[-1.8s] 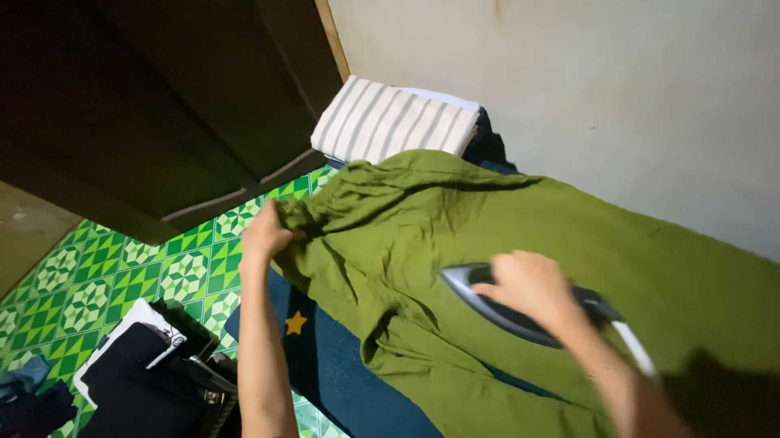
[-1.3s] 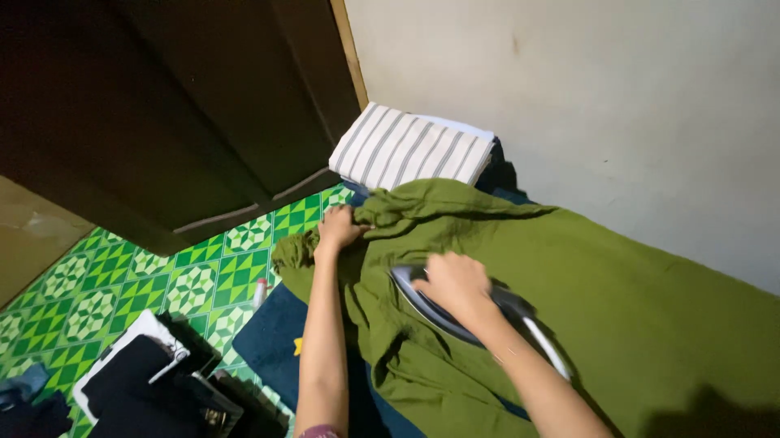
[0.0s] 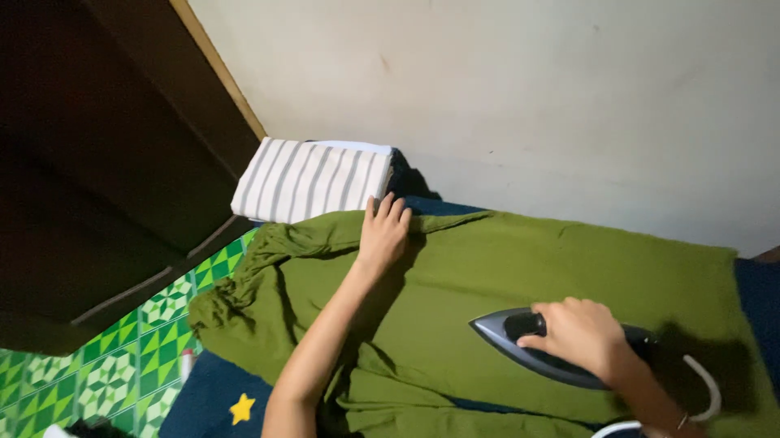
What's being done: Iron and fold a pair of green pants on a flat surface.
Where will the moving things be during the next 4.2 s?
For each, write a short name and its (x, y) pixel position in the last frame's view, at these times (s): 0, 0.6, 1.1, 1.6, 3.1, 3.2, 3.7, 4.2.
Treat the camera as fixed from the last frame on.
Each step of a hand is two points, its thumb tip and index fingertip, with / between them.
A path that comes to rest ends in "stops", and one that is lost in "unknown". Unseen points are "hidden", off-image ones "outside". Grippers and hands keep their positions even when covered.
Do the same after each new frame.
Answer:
green pants: (457, 335) (464, 325) (483, 331) stops
black clothes iron: (561, 348) (483, 248) (551, 356) (531, 257) (595, 261) (637, 273) (554, 275) (506, 275)
left hand: (409, 234)/(402, 210) (400, 209)/(401, 205) (426, 258)/(425, 243) (442, 267)/(426, 241) (470, 297)/(451, 259) (471, 297)/(453, 260) (460, 284)/(449, 257) (484, 235)/(488, 236)
right hand: (518, 343)/(535, 323) (445, 229)/(473, 226) (505, 338)/(524, 323) (497, 236)/(523, 230) (554, 223)/(581, 236) (595, 225)/(623, 241) (512, 233)/(542, 243) (511, 228)/(512, 241)

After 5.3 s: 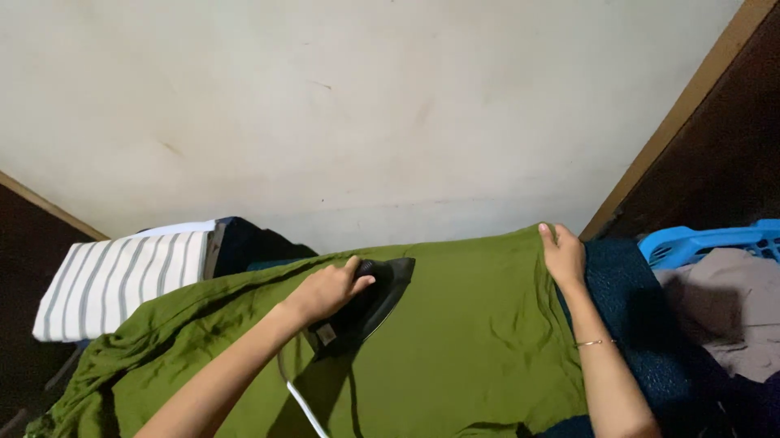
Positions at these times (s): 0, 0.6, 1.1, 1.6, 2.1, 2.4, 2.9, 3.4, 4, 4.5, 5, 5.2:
green pants: (353, 365) (353, 355) (350, 347) (355, 341) (349, 371) (340, 373) (331, 379) (334, 388) (329, 391) stops
black clothes iron: (362, 304) (439, 271) (488, 257) (499, 264) (421, 321) (469, 303) (523, 296) (414, 360) (549, 342) (536, 364) (509, 355) (519, 314)
left hand: (369, 279)/(353, 261) (453, 250)/(436, 235) (510, 234)/(491, 219) (524, 243)/(508, 228) (434, 307)/(427, 285) (488, 286)/(477, 261) (552, 278)/(535, 255) (424, 349)/(420, 321) (581, 333)/(568, 301) (574, 354)/(552, 330) (366, 342)/(355, 314) (276, 353)/(258, 331)
right hand: (541, 225)/(553, 232) (542, 246)/(553, 231) (575, 269)/(568, 265) (559, 304)/(570, 306) (562, 312)/(572, 316) (571, 315)/(581, 318) (572, 379)/(600, 389) (578, 372)/(601, 382) (617, 433)/(596, 410) (649, 391)/(639, 398) (546, 316)/(530, 321) (562, 262)/(548, 270)

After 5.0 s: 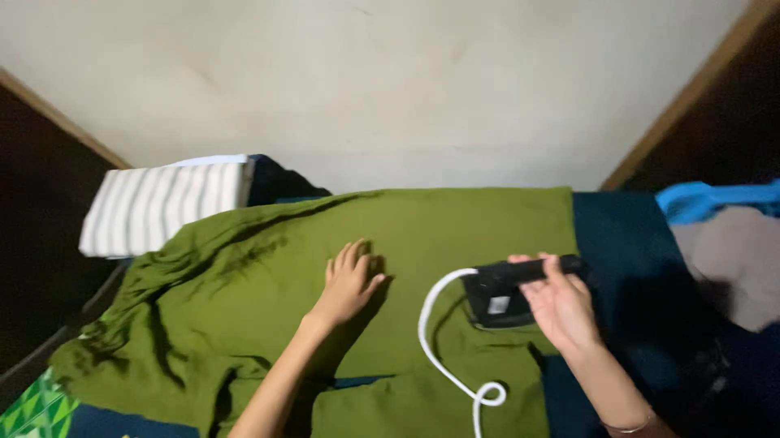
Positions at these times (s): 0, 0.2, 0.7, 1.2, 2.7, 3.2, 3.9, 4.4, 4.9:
green pants: (353, 328) (353, 328) (351, 308) (324, 302) (313, 302) (303, 321) (286, 315) (328, 312) (312, 316)
black clothes iron: (518, 292) (528, 259) (486, 251) (363, 242) (394, 261) (330, 276) (283, 280) (207, 300) (379, 271)
left hand: (383, 278)/(372, 253) (297, 285)/(281, 265) (172, 261)/(161, 254) (160, 249)/(158, 243) (115, 386)/(123, 350) (153, 325)/(125, 324) (118, 281)/(103, 268) (145, 322)/(124, 332) (136, 328)/(123, 326)
right hand: (556, 257)/(540, 261) (574, 210)/(560, 218) (464, 234)/(476, 237) (333, 244)/(347, 218) (382, 257)/(406, 243) (303, 279)/(325, 259) (244, 292)/(270, 273) (159, 310)/(192, 289) (355, 268)/(381, 265)

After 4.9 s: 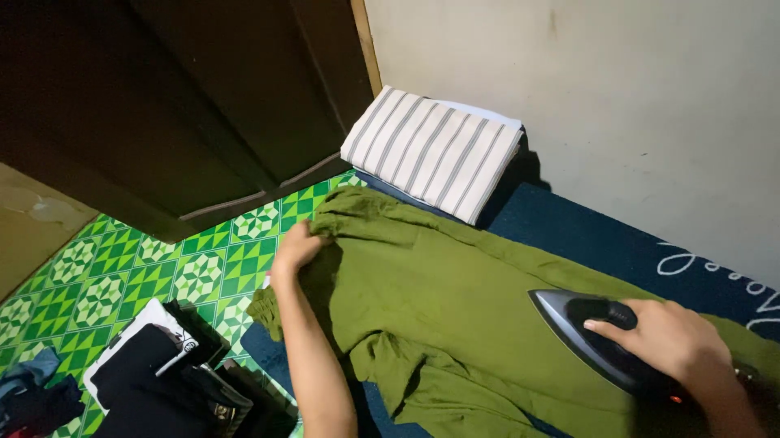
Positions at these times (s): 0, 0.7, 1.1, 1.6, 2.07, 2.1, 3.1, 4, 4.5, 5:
green pants: (500, 335) (510, 334) (502, 342) (506, 346) (525, 349) (523, 355) (495, 349) (495, 349) (520, 360) (505, 228)
black clothes iron: (615, 343) (398, 280) (604, 334) (465, 267) (410, 277) (419, 281) outside outside stops
left hand: (331, 240)/(319, 230) (325, 239)/(300, 211) (330, 216)/(317, 209) (323, 212)/(303, 207) (327, 233)/(309, 216) (327, 234)/(310, 216) (332, 231)/(320, 216) (283, 180)/(275, 174) (341, 146)/(349, 141) (272, 111)/(287, 120)
right hand: (587, 322)/(613, 334) (363, 274)/(393, 268) (576, 300)/(604, 318) (420, 250)/(454, 249) (381, 263)/(407, 250) (391, 268)/(417, 256) outside outside outside unknown

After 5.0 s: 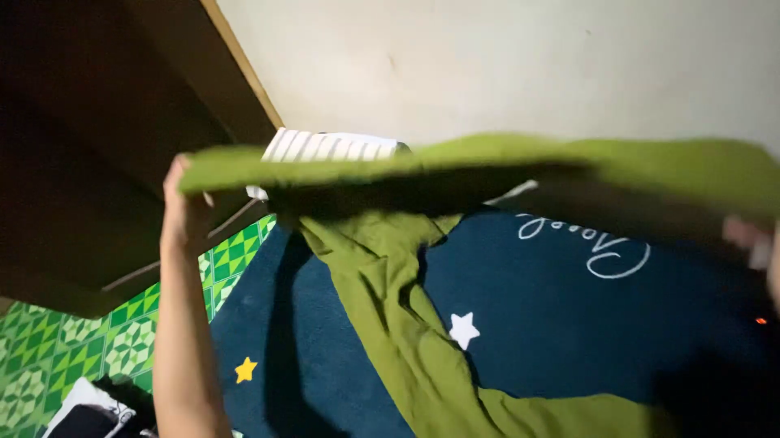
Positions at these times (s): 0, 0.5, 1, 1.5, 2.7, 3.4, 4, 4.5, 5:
green pants: (408, 231) (462, 267) (479, 298) (452, 359) (441, 376) (464, 386) (466, 379) (456, 360) (454, 361)
left hand: (185, 162)/(201, 168) (224, 209)/(239, 199) (176, 219)/(198, 203) (184, 332)/(183, 315) (358, 327)/(366, 310) (333, 288)/(339, 281) (340, 295)/(338, 277) (343, 259)/(341, 250) (309, 258)/(310, 262)

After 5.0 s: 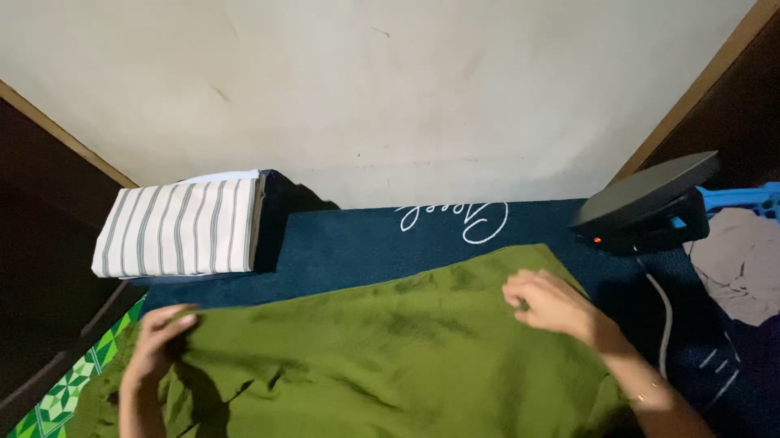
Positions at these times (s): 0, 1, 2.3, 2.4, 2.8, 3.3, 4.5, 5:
green pants: (372, 359) (355, 361) (313, 365) (312, 365) (315, 367) (332, 358) (400, 301) (414, 333)
left hand: (189, 321)/(194, 323) (146, 319)/(144, 320) (150, 398)/(158, 401) (138, 412)/(144, 413) (160, 407)/(173, 393) outside/(95, 422) (234, 404)/(247, 380) (267, 398)/(276, 375)
right hand: (515, 309)/(519, 302) (481, 259)/(477, 253) (501, 322)/(491, 309) (522, 343)/(512, 333) (512, 298)/(510, 295) (601, 290)/(593, 285) (629, 370)/(619, 354) (637, 329)/(642, 320)

